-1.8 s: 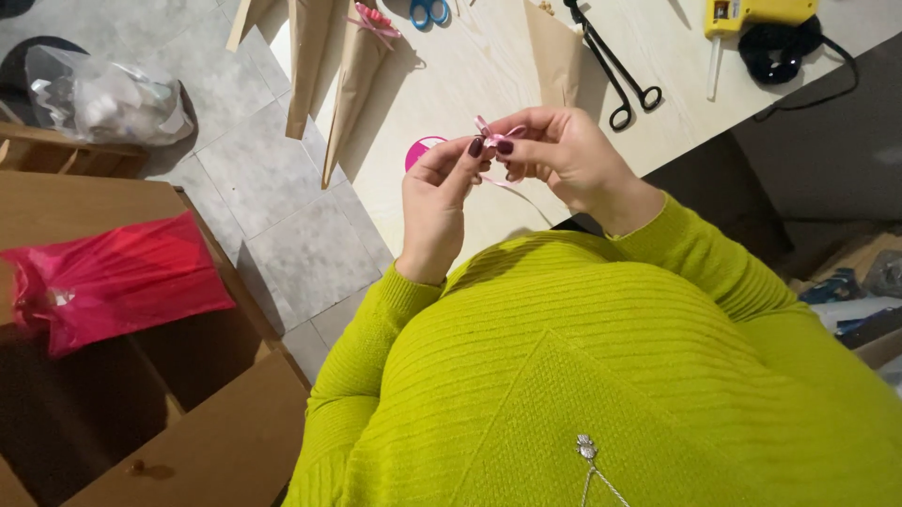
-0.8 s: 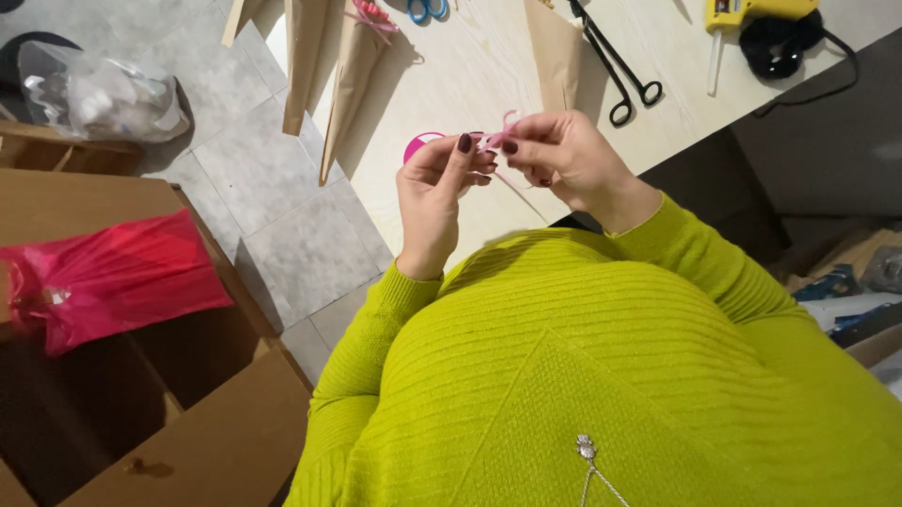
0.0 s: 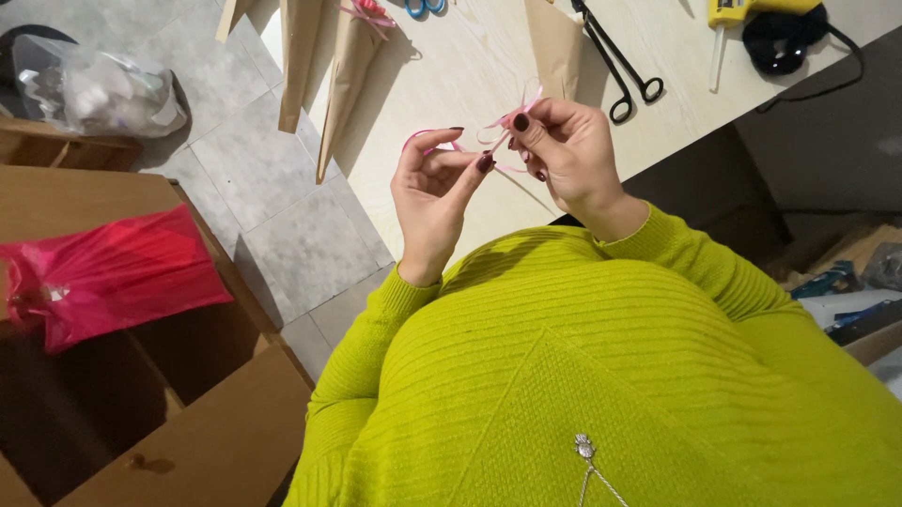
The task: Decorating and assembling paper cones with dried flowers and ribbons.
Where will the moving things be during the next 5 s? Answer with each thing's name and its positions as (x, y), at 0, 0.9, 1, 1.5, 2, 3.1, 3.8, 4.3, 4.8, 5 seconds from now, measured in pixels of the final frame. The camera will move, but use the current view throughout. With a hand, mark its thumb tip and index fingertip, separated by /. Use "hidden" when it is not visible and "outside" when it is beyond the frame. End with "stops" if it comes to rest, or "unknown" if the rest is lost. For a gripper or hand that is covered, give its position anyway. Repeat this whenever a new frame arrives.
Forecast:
thin pink ribbon bow: (507, 130) (499, 132) (497, 135) (489, 147) (498, 139) (493, 140) (527, 143) (528, 137) stops
left hand: (482, 165)/(458, 132) (483, 149)/(479, 133) (482, 151)/(476, 136) (482, 159)/(470, 139) (469, 152)/(474, 145) (448, 147)/(461, 130) (508, 167)/(506, 154) (515, 168)/(487, 142) (514, 170)/(487, 154) (514, 172)/(487, 159)
right hand: (519, 119)/(510, 129) (509, 146)/(492, 143) (508, 146)/(493, 142) (506, 166)/(483, 124) (503, 143)/(496, 145) (508, 147)/(504, 144) (539, 150)/(530, 148) (535, 145)/(531, 141) (544, 130)/(538, 131) (544, 129)/(539, 127)

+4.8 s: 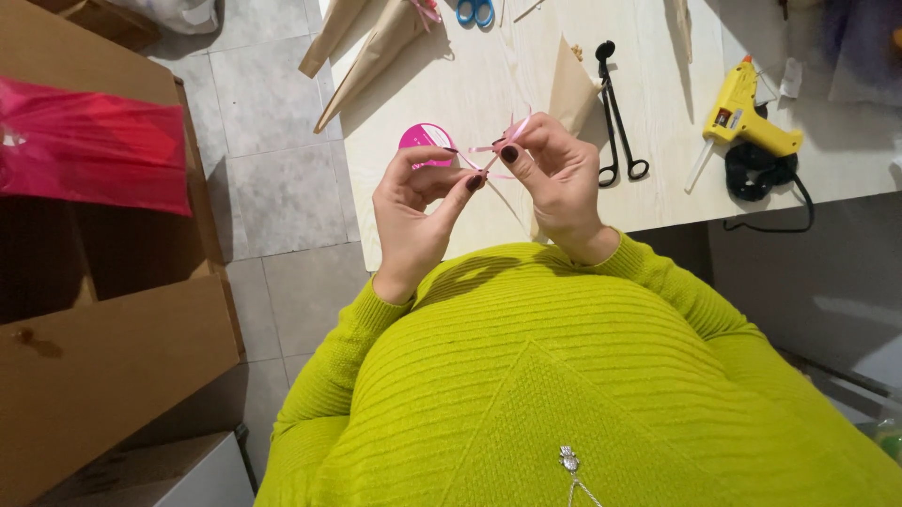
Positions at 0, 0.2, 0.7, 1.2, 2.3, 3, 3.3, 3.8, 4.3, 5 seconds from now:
thin pink ribbon bow: (498, 151) (497, 152) (492, 150) (486, 166) (492, 163) (493, 158) (494, 158) (491, 161) (490, 156) (485, 154)
left hand: (470, 180)/(450, 156) (469, 182)/(448, 160) (478, 160)/(482, 148) (462, 156)/(467, 150) (465, 164)/(469, 155) (480, 172)/(481, 157) (479, 175)/(480, 165) (476, 154)/(478, 148) (477, 161)/(485, 145) (474, 165)/(482, 151)
right hand: (507, 153)/(502, 153) (508, 152)/(505, 150) (502, 161)/(501, 150) (496, 175)/(495, 173) (506, 166)/(496, 163) (502, 170)/(500, 163) (504, 165)/(502, 162) (498, 171)/(501, 165) (502, 166)/(491, 159) (496, 167)/(495, 165)

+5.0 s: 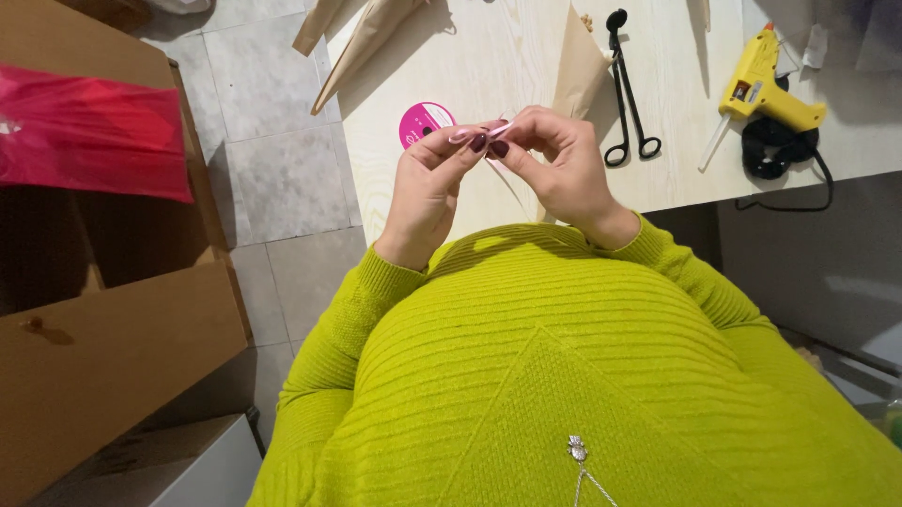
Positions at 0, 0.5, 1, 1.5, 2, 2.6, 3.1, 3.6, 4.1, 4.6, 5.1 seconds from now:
thin pink ribbon bow: (486, 135) (492, 134) (490, 130) (491, 133) (496, 133) (496, 140) (493, 142) (497, 153) (488, 142) (491, 150) (491, 153)
left hand: (475, 148)/(483, 132) (480, 149)/(481, 134) (477, 143)/(482, 122) (479, 144)/(485, 119) (484, 148)/(487, 138) (480, 148)/(479, 141) (473, 147)/(474, 131) (494, 164)/(499, 147) (482, 153)/(491, 144) (482, 154)/(477, 119) (483, 155)/(476, 120)
right hand: (498, 149)/(496, 147) (497, 151)/(495, 122) (499, 148)/(511, 130) (496, 155)/(502, 145) (500, 148)/(501, 135) (508, 142)/(508, 137) (509, 144)/(506, 138) (510, 158)/(509, 151) (512, 112)/(528, 104) (501, 170)/(499, 165) (505, 178)/(504, 175)

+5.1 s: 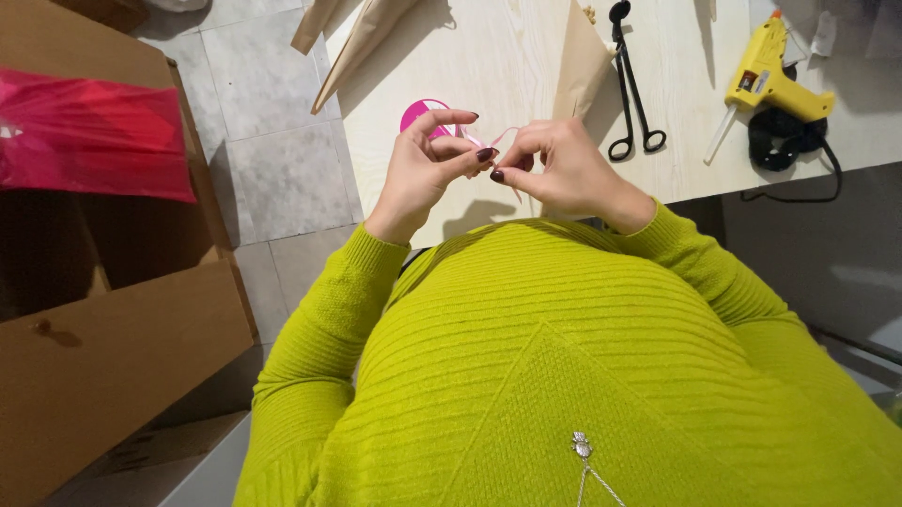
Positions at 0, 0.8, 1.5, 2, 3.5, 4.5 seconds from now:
thin pink ribbon bow: (488, 151) (494, 161) (494, 160) (487, 159) (485, 126) (483, 73)
left hand: (480, 153)/(473, 118) (495, 175)/(477, 104) (494, 175)/(476, 96) (491, 176)/(472, 97) (478, 135)/(469, 100) (461, 74)/(469, 66)
right hand: (502, 175)/(501, 173) (491, 139)/(480, 123) (491, 140)/(479, 137) (503, 161)/(488, 151) (501, 125)/(492, 118) (502, 75)/(494, 71)

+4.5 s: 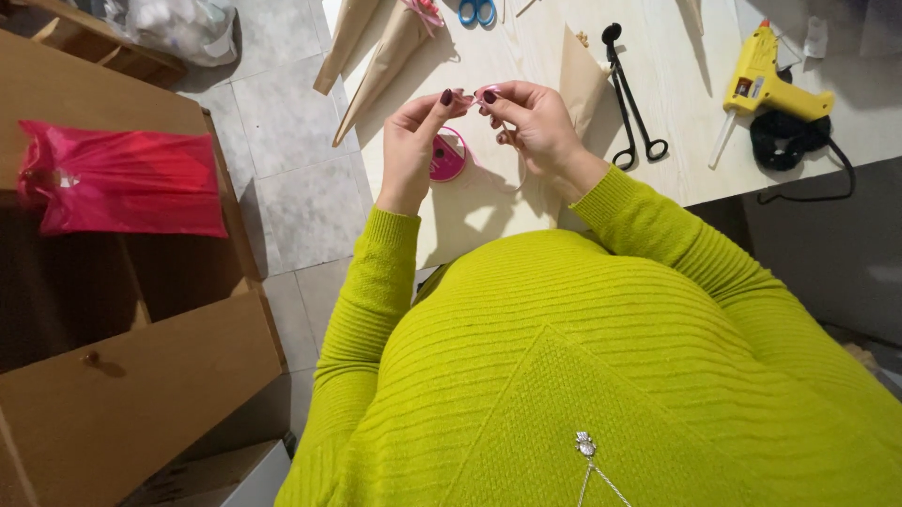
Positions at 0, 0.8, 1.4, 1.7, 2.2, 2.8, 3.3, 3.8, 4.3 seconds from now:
thin pink ribbon bow: (471, 99) (485, 150) (484, 173) (484, 177) (483, 197) (477, 212) (477, 207) (474, 209) (468, 196)
black wick trimmer scissors: (629, 101) (629, 101) (634, 57) (691, 42) (556, 213) (545, 219) (545, 222) (540, 224) (569, 197)
left hand: (449, 101)/(457, 93) (474, 157)/(480, 149) (473, 164)/(478, 158) (475, 169)/(482, 167) (479, 187)/(488, 189) (475, 201)/(479, 204) (471, 199)/(477, 202) (465, 198)/(473, 203) (454, 183)/(467, 179)
right hand: (489, 98)/(482, 96) (500, 121)/(492, 108) (646, 120)/(659, 107) (720, 101)/(720, 84) (603, 247)/(591, 246) (588, 247)/(577, 251) (592, 249)/(580, 251) (581, 254)/(576, 255) (615, 231)/(603, 235)

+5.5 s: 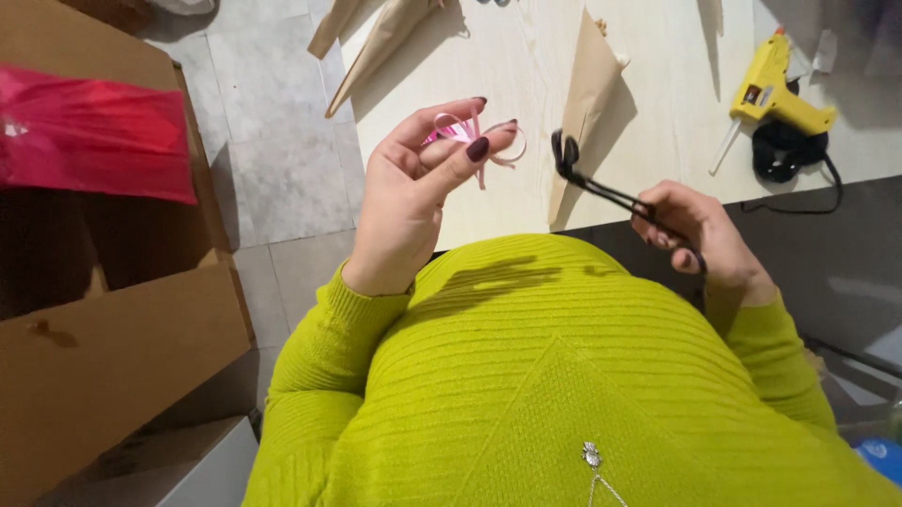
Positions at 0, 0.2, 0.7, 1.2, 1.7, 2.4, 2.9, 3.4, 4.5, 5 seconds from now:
thin pink ribbon bow: (469, 137) (490, 137) (474, 120) (477, 123) (476, 120) (472, 116) (459, 104) (510, 114) (545, 139) hidden
black wick trimmer scissors: (620, 200) (586, 196) (587, 206) (583, 204) (582, 205) (578, 200) (586, 140) (680, 82) (695, 80) (695, 80)
yellow hot glue gun: (771, 96) (771, 96) (771, 96) (771, 96) (771, 96) (771, 96) (771, 96) (771, 96) (754, 89) outside
left hand: (477, 149)/(479, 106) (499, 152)/(504, 89) (474, 125)/(472, 77) (481, 131)/(473, 88) (477, 126)/(471, 87) (475, 125)/(468, 83) (459, 110)/(455, 96) (498, 107)/(515, 103) (538, 147)/(545, 135) (596, 184)/(608, 177)
right hand: (660, 225)/(648, 218) (614, 253)/(618, 202) (630, 273)/(629, 195) (647, 266)/(627, 210) (643, 265)/(629, 219) (635, 257)/(628, 227) (614, 194)/(612, 188) (666, 130)/(681, 128) (772, 119)/(790, 75) outside

